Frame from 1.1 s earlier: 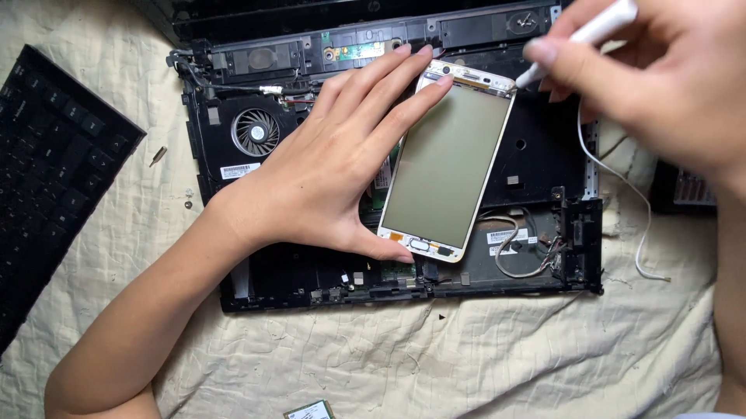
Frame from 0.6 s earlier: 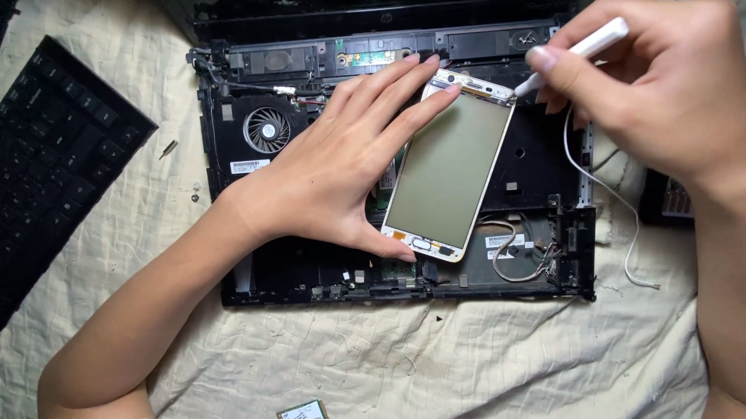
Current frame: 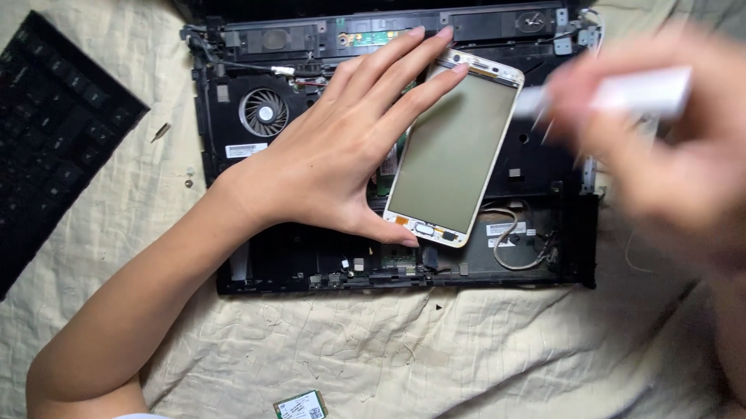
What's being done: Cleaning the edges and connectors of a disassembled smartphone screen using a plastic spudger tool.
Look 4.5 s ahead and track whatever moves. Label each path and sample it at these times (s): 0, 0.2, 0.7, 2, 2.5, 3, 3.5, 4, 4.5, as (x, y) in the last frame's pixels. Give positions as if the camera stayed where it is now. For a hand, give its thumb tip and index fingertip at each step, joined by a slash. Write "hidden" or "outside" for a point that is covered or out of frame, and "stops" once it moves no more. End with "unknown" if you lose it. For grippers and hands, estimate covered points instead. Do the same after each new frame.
white plastic spudger tool: (606, 95) (491, 259) (468, 260) (469, 260) (441, 242) (446, 250) (442, 248) (452, 238) hidden
grey smartphone screen panel: (453, 154) (451, 153) (449, 150) (447, 144) (445, 145) (453, 143) (480, 111) (503, 104) (494, 103)
white smartphone body: (453, 150) (451, 150) (449, 147) (447, 142) (445, 142) (447, 143) (452, 158) (452, 158) (420, 171)
left hand: (425, 245)/(461, 68) (427, 250)/(459, 70) (424, 247)/(457, 73) (424, 233)/(452, 62) (426, 232)/(453, 59) (447, 228)/(458, 142) (436, 106)/(426, 111) (428, 103)/(440, 91) (421, 78)/(431, 75)
right hand: (565, 92)/(562, 90) (466, 266)/(468, 247) (447, 260)/(448, 239) (447, 260)/(451, 240) (424, 267)/(440, 247) (429, 281)/(441, 260) (429, 281)/(439, 260) (444, 266)/(455, 249) (470, 189)/(447, 162)

